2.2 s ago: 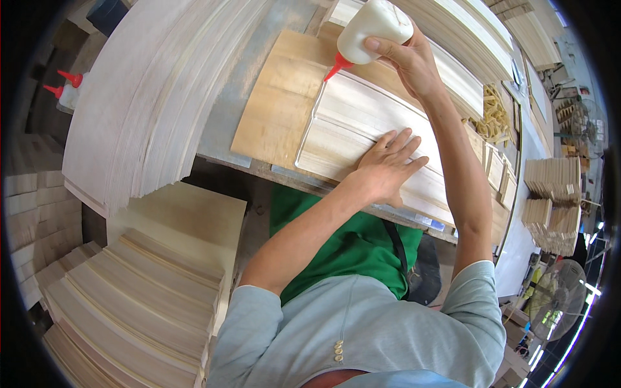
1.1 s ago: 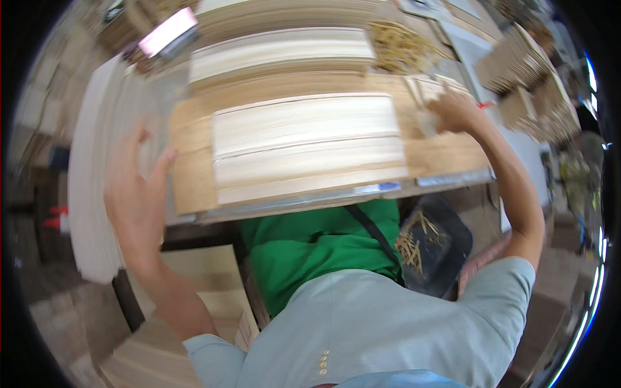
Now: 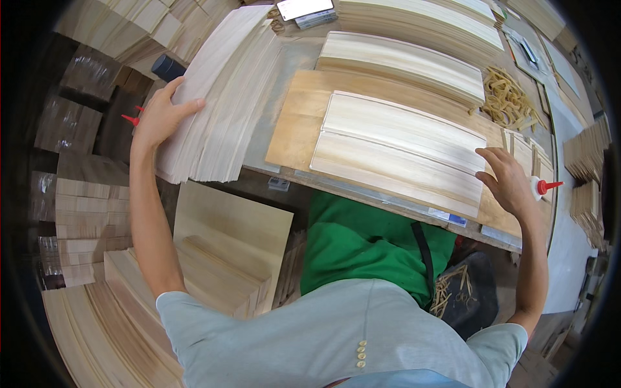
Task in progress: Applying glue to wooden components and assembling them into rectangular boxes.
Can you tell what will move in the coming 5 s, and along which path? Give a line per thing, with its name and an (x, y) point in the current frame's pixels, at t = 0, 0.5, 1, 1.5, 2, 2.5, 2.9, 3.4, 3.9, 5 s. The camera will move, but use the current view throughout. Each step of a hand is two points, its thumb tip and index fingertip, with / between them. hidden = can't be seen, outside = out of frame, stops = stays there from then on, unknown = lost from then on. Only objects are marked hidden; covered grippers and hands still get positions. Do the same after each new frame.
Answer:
white glue bottle with red nozzle: (536, 188) (536, 188) (536, 188) (536, 188) (536, 188) (536, 188) (541, 207) (546, 211) stops
thin pinkish plywood bottom panel: (206, 76) (192, 42) (405, 162) (406, 146) (409, 147) (408, 152) (420, 152) stops
small square wooden end piece: hidden hidden (521, 156) (521, 156) (521, 156) (521, 156) (521, 156) (521, 156) (518, 153) (496, 197)
left hand: (196, 104)/(178, 81) (173, 91)/(161, 72) (339, 166)/(358, 143) (317, 129)/(320, 120) (324, 127)/(327, 119) (335, 131)/(344, 115) (375, 137)/(382, 130) stops
right hand: (481, 176)/(481, 152) (483, 169)/(484, 152) (483, 182)/(483, 172) (484, 174)/(486, 168) (486, 177)/(488, 171) (527, 206)/(547, 207) (521, 203)/(539, 199) (515, 180)/(529, 175) (506, 154)/(524, 157) (496, 208)/(508, 195)

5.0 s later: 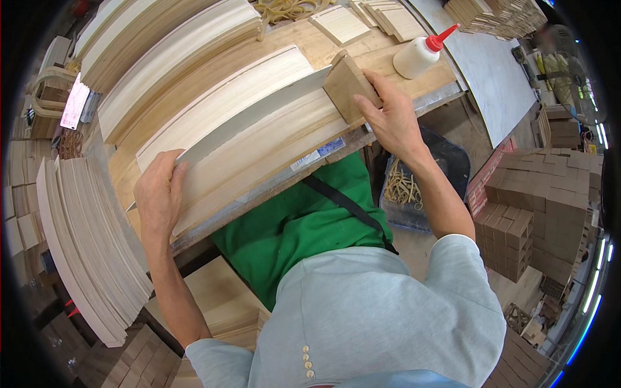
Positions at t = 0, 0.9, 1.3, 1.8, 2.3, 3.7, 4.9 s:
thin pinkish plywood bottom panel: (243, 119) (239, 124) (235, 127) stops
long grooved wooden side panel: (221, 102) (221, 102) (221, 102) (221, 102) (221, 102) (221, 102) (169, 94)
small square wooden end piece: (340, 25) (340, 25) (330, 28) (299, 8) (117, 253) (144, 229) (144, 229)
left hand: (182, 165)/(180, 154) (182, 166)/(180, 149) (175, 194)/(156, 157) (223, 183)/(185, 139) (125, 275)/(109, 263) (152, 143)/(137, 113) (99, 165)/(101, 126)
right hand: (359, 99)/(364, 74) (360, 52)/(367, 29) (351, 44)/(312, 11) (310, 32)/outside (335, 63)/(328, 8) (372, 61)/(361, 49) (262, 243)/(174, 147)

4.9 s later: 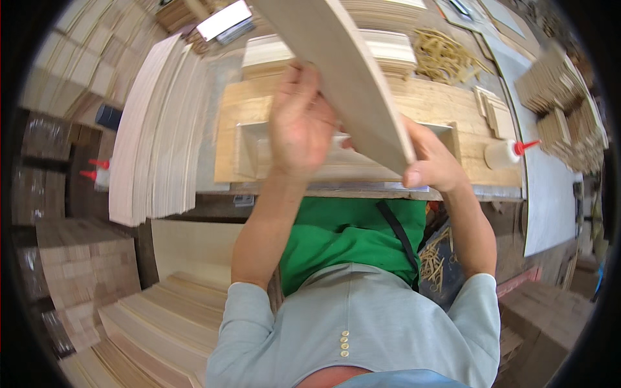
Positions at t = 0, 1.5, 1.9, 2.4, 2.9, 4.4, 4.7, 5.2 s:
thin pinkish plywood bottom panel: (267, 129) hidden hidden hidden hidden (355, 133) (357, 134) (373, 122)
long grooved wooden side panel: (344, 163) hidden hidden hidden hidden (353, 160) (353, 163) (357, 155)
long grooved wooden side panel: (342, 73) (376, 145) (352, 148) (344, 144) (348, 150) (353, 102) (357, 104) (378, 97)
small square wooden end piece: (448, 139) hidden hidden hidden hidden (453, 136) (453, 142) (443, 121)
small square wooden end piece: (248, 150) hidden hidden hidden hidden (260, 116) (266, 114) (313, 121)
left hand: (299, 72)/(320, 51) (302, 172)/(326, 114) (269, 140)/(256, 93) (240, 149)/(238, 134) (220, 144)/(232, 146) (249, 158)/(240, 102) (248, 146)/(240, 106) (243, 136)/(236, 100)
right hand: (411, 193)/(352, 108) (456, 188)/(455, 118) (460, 193)/(460, 124) (461, 192)/(458, 121) (468, 134)/(455, 135) (457, 167)/(456, 105) (455, 172)/(457, 111) (447, 141)/(448, 107)

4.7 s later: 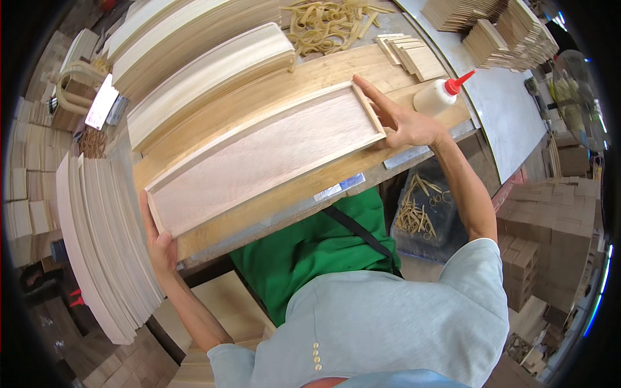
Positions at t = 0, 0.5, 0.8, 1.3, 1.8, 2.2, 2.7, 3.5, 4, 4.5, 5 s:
thin pinkish plywood bottom panel: (262, 155) (264, 140) (260, 145) (260, 147) (260, 147) (260, 147) (260, 147) (252, 157) (253, 153) (255, 159) (261, 158)
long grooved wooden side panel: (277, 179) (275, 176) (272, 177) (274, 174) (274, 174) (274, 174) (274, 174) (267, 179) (267, 179) (267, 180) (254, 135)
long grooved wooden side panel: (246, 126) (257, 114) (254, 117) (250, 120) (250, 120) (250, 120) (250, 120) (233, 130) (236, 127) (238, 129) (255, 151)
small square wooden end piece: (368, 109) (339, 96) (368, 110) (366, 108) (366, 108) (366, 108) (366, 108) (370, 99) (370, 99) (363, 102) (359, 101)
small square wooden end piece: (155, 211) (195, 205) (155, 217) (154, 215) (154, 215) (154, 215) (154, 215) (156, 214) (155, 213) (152, 219) (156, 214)
tan rubber band: hidden hidden hidden (298, 24) (312, 8) (223, 65) (244, 176) (231, 129) (242, 140) (255, 153) (271, 169)
left hand: (167, 233)/(145, 192) (157, 228)/(138, 190) (144, 231)/(135, 196) (134, 247)/(133, 219) (131, 254)/(122, 240) (228, 114)/(186, 68) (152, 242)/(140, 216) (148, 194)/(151, 179) (145, 185)/(156, 185) (138, 192)/(148, 184) (115, 241)/(124, 214)
right hand: (382, 145)/(356, 76) (355, 120)/(343, 76) (305, 43)/(305, 33) (300, 30)/(299, 29) outside (239, 69)/(243, 76) (386, 99)/(378, 87) (364, 72)/(355, 73) (363, 73)/(352, 77) (360, 77)/(353, 94) (401, 74)/(367, 71)

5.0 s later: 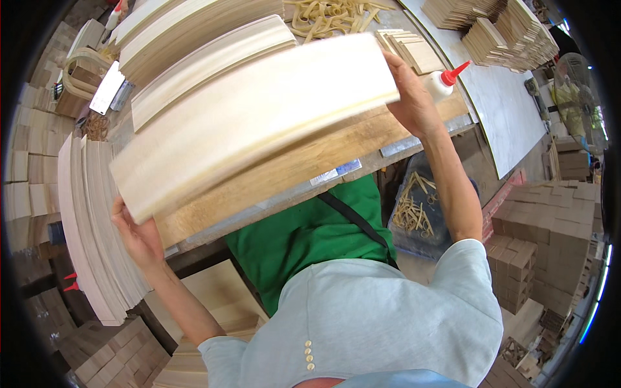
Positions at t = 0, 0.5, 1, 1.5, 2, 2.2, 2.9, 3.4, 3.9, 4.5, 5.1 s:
thin pinkish plywood bottom panel: (263, 142) (270, 140) (261, 133) (251, 134) (251, 134) (251, 134) (250, 149) (260, 142) (258, 145) (257, 147) (263, 145)
long grooved wooden side panel: (257, 116) (250, 112) (247, 107) (240, 109) (240, 109) (240, 109) (237, 118) (246, 115) stops
long grooved wooden side panel: (258, 134) (275, 158) (268, 156) (264, 161) (264, 161) (264, 161) (257, 170) (267, 166) (268, 163) (266, 169) (271, 167)
small square wooden end piece: (360, 93) (357, 91) (355, 83) (356, 85) (356, 85) (356, 85) (341, 96) (352, 92) (344, 89) (338, 96) (353, 91)
tan rubber band: hidden hidden (300, 47) (329, 7) (280, 170) (258, 181) (240, 138) (265, 170) hidden hidden hidden
left hand: (113, 218)/(124, 192) (155, 200)/(148, 181) (153, 204)/(151, 185) (139, 214)/(128, 201) (246, 161)/(236, 128) (188, 215)/(184, 189) (159, 187)/(153, 165) (146, 159)/(151, 164) (182, 196)/(148, 154) (193, 217)/(162, 147) (164, 205)/(136, 170)
right hand: (401, 66)/(369, 64) (381, 87)/(367, 85) (310, 48)/(300, 46) outside (272, 155)/(268, 151) (327, 160)/(314, 147) (368, 74)/(356, 57) (361, 54)/(352, 60) (352, 107)/(341, 51) (358, 127)/(309, 70) (362, 98)/(352, 46)

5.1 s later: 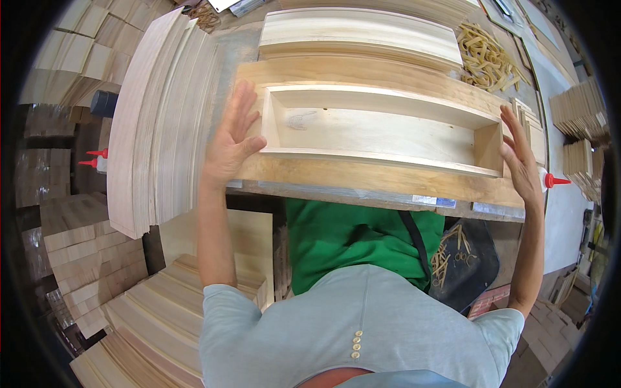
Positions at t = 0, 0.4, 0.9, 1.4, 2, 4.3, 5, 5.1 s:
thin pinkish plywood bottom panel: (378, 134) (378, 134) (374, 130) (374, 116) (147, 262) hidden hidden hidden
long grooved wooden side panel: (383, 101) (383, 101) (383, 100) (376, 86) (144, 261) hidden hidden hidden
long grooved wooden side panel: (378, 159) (378, 159) (376, 155) (371, 146) (184, 307) hidden hidden hidden
small square wooden end piece: (489, 147) (489, 147) (484, 141) (474, 135) (225, 311) hidden hidden hidden
left hand: (267, 139)/(244, 84) (227, 139)/(232, 120) (238, 150)/(240, 137) (256, 147)/(263, 135) (280, 226)/(273, 217) (193, 348)/(191, 339) (222, 242)/(228, 233) (229, 243)/(236, 235)
right hand: (494, 158)/(504, 108) (527, 107)/(518, 94) (483, 101)/(477, 93) (466, 106)/(460, 96) (161, 307)/(161, 281) (185, 309)/(196, 301) unknown

